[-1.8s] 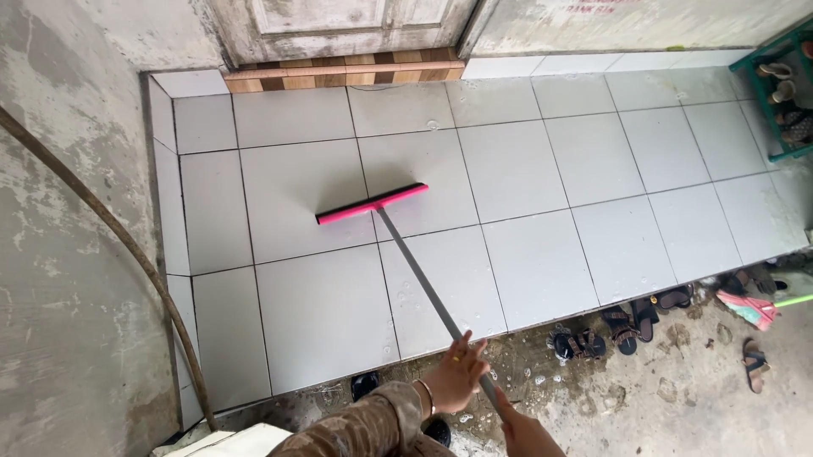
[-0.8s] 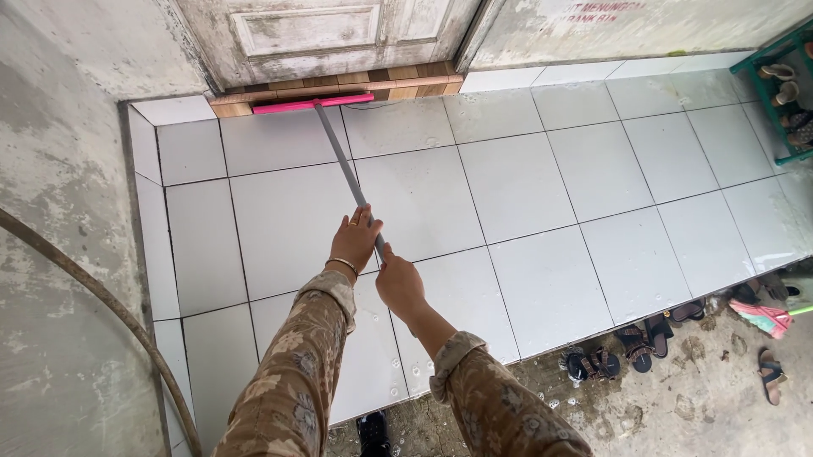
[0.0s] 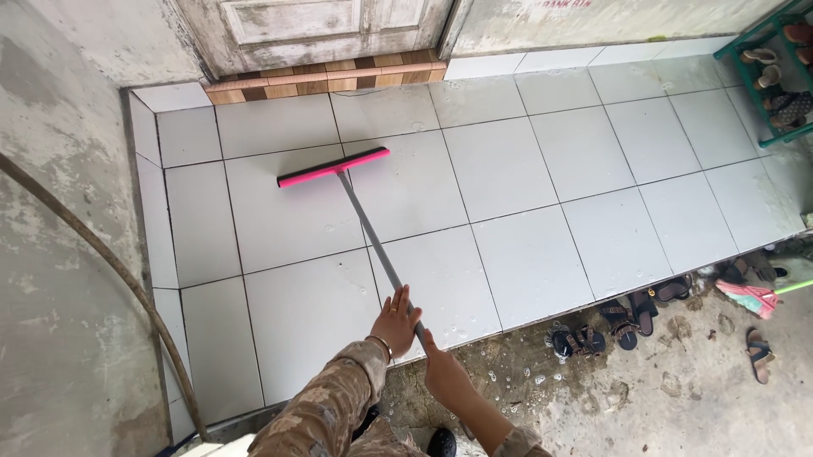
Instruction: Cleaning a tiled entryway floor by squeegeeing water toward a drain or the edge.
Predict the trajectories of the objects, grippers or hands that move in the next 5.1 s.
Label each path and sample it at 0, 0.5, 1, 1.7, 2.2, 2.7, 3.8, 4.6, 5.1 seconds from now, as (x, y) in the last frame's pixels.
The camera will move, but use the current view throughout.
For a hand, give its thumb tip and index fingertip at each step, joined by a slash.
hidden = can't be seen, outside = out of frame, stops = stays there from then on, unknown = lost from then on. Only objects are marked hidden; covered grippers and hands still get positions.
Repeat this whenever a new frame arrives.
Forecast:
pink floor squeegee with gray handle: (376, 244) (459, 348) (524, 409) (477, 413) (559, 440) (562, 398) (413, 126) (422, 168) (479, 255)
left hand: (412, 322)/(416, 309) (515, 448)/(528, 417) outside (519, 454)/(527, 437) outside (621, 449)/(625, 439) (422, 181)/(425, 175) (441, 239)/(446, 224) (537, 344)/(539, 323)
right hand: (428, 358)/(431, 331) outside/(537, 441) outside outside outside outside (453, 224)/(455, 205) (471, 281)/(475, 262) (569, 419)/(558, 383)

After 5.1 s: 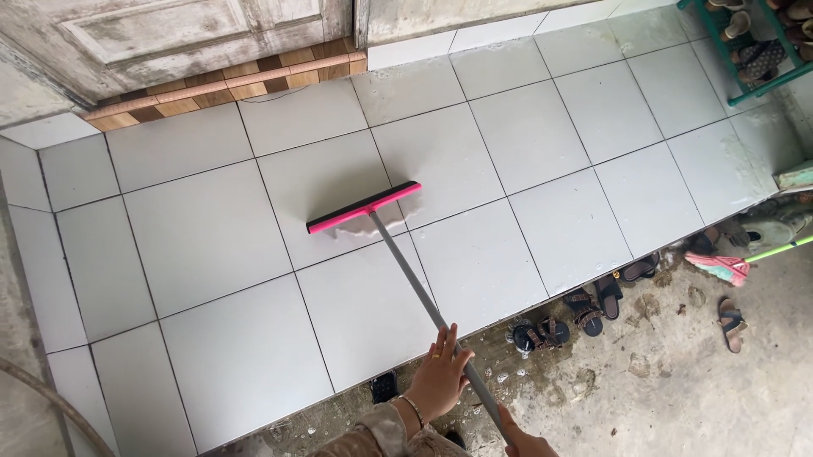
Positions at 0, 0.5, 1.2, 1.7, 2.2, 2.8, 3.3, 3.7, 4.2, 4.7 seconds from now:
pink floor squeegee with gray handle: (412, 278) (377, 218) (315, 150) (373, 231) (440, 312) (377, 283) (468, 326) (545, 334) (490, 289) (520, 339)
left hand: (466, 379)/(469, 355) (413, 295)/(419, 284) (338, 206)/(345, 195) (415, 302)/(417, 291) (506, 407)/(515, 390) (416, 310)/(421, 298) (537, 380)/(541, 355) (622, 381)/(623, 364) (522, 311)/(517, 297) (575, 387)/(568, 365)
right hand: (513, 442)/(503, 404) (448, 366)/(448, 336) (358, 256)/(363, 232) (446, 364)/(446, 328) outside/(560, 422) (490, 364)/(477, 337) (632, 423)/(607, 388) (736, 425)/(704, 391) (611, 365)/(593, 339) (662, 452)/(640, 417)

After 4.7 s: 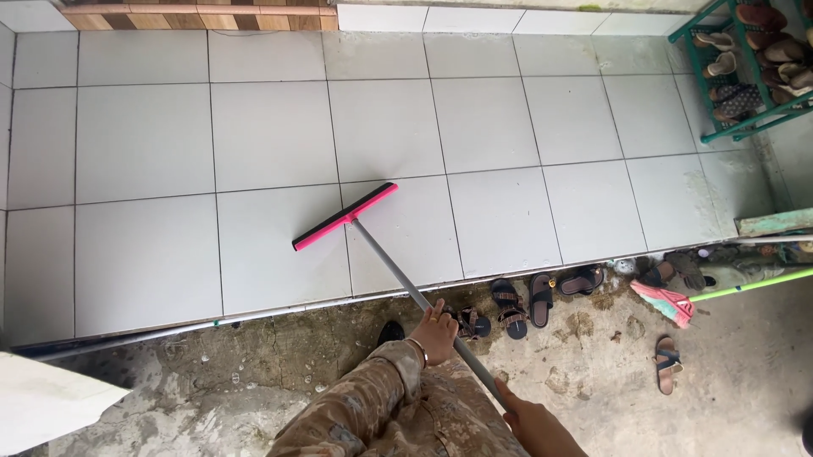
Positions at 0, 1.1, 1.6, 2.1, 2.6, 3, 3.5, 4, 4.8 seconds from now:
pink floor squeegee with gray handle: (404, 281) (441, 373) (360, 343) (419, 338) (510, 344) (494, 295) (457, 273) (505, 350) (492, 325)
left hand: (446, 339)/(449, 320) (484, 445)/(492, 422) (419, 361)/(411, 346) (483, 367)/(477, 349) (577, 394)/(573, 372) (540, 349)/(544, 331) (482, 323)/(489, 302) (558, 434)/(562, 416) (558, 402)/(566, 384)
right hand: (505, 415)/(497, 379) outside (494, 417)/(474, 388) (565, 413)/(544, 384) outside/(650, 429) (620, 418)/(605, 386) (530, 388)/(527, 363) outside outside/(622, 431)

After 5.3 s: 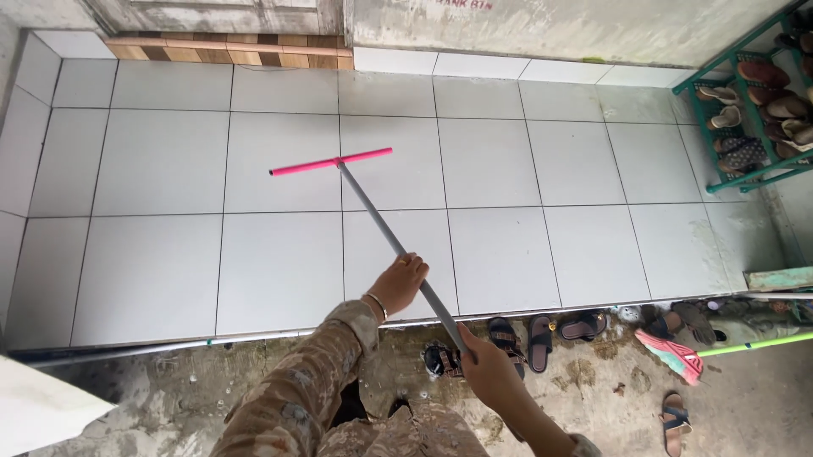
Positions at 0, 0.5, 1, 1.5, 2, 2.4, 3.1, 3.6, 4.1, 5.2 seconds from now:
pink floor squeegee with gray handle: (385, 230) (345, 109) (329, 94) (343, 126) (377, 196) (364, 153) (346, 99) (371, 168) (399, 247) (410, 255)
left hand: (417, 281)/(422, 271) (360, 170)/(365, 166) (341, 151)/(345, 147) (358, 188)/(363, 184) (399, 272)/(405, 262) (386, 223)/(393, 214) (358, 158)/(363, 149) (389, 241)/(399, 233) (423, 335)/(437, 322) (454, 325)/(468, 316)
right hand: (465, 354)/(462, 324) (365, 202)/(374, 189) (338, 174)/(349, 164) (358, 220)/(370, 203) (414, 326)/(425, 299) (394, 268)/(406, 250) (354, 180)/(366, 164) (394, 285)/(410, 262) (467, 416)/(467, 380) (516, 382)/(505, 348)

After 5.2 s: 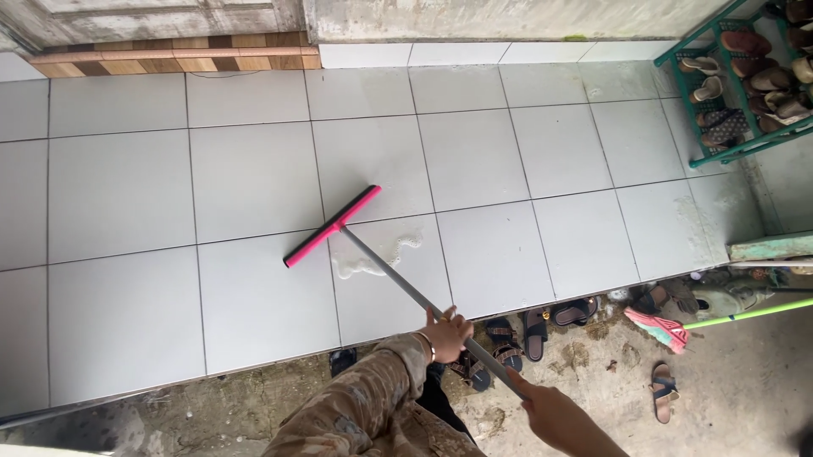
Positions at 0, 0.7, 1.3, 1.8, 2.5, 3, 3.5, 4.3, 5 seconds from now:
pink floor squeegee with gray handle: (400, 281) (505, 295) (432, 186) (468, 264) (492, 296) (411, 307) (502, 315) (422, 277) (418, 311)
left hand: (455, 350)/(468, 337) (584, 359)/(587, 348) (449, 223)/(449, 212) (512, 339)/(524, 321) (548, 351)/(563, 341) (455, 318)/(459, 307) (572, 339)/(570, 333) (469, 294)/(467, 282) (461, 345)/(462, 322)
right hand: (524, 402)/(509, 367) (673, 409)/(650, 378) (486, 264)/(485, 246) (560, 393)/(553, 362) (640, 399)/(627, 374) (539, 334)/(523, 320) (665, 362)/(641, 343) (561, 328)/(544, 310) (547, 391)/(532, 367)

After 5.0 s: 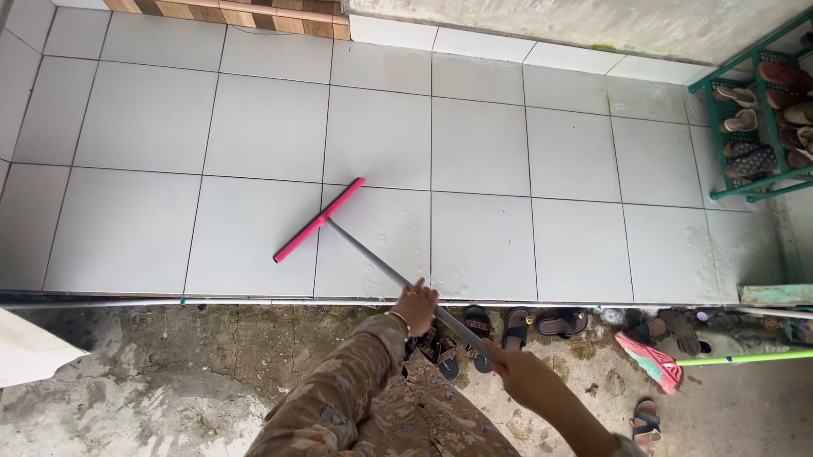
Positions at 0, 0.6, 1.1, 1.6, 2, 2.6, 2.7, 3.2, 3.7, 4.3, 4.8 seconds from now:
pink floor squeegee with gray handle: (387, 270) (415, 317) (423, 265) (433, 299) (496, 366) (469, 344) (443, 332) (399, 317) (519, 355) (555, 346) (518, 268)
left hand: (425, 316)/(432, 296) (470, 376)/(470, 355) (446, 300)/(448, 291) (463, 353)/(472, 329) (556, 456)/(561, 425) (536, 384)/(528, 370) (502, 360)/(494, 347) (450, 332)/(444, 325) (589, 399)/(582, 389) (607, 400)/(601, 387) (525, 306)/(527, 298)
right hand: (494, 365)/(487, 342) (541, 443)/(530, 413) (487, 365)/(487, 347) (511, 420)/(507, 400) outside (630, 436)/(610, 411) (589, 403)/(570, 381) (523, 361)/(521, 361) (690, 450)/(661, 421) outside/(687, 451) (569, 372)/(566, 353)

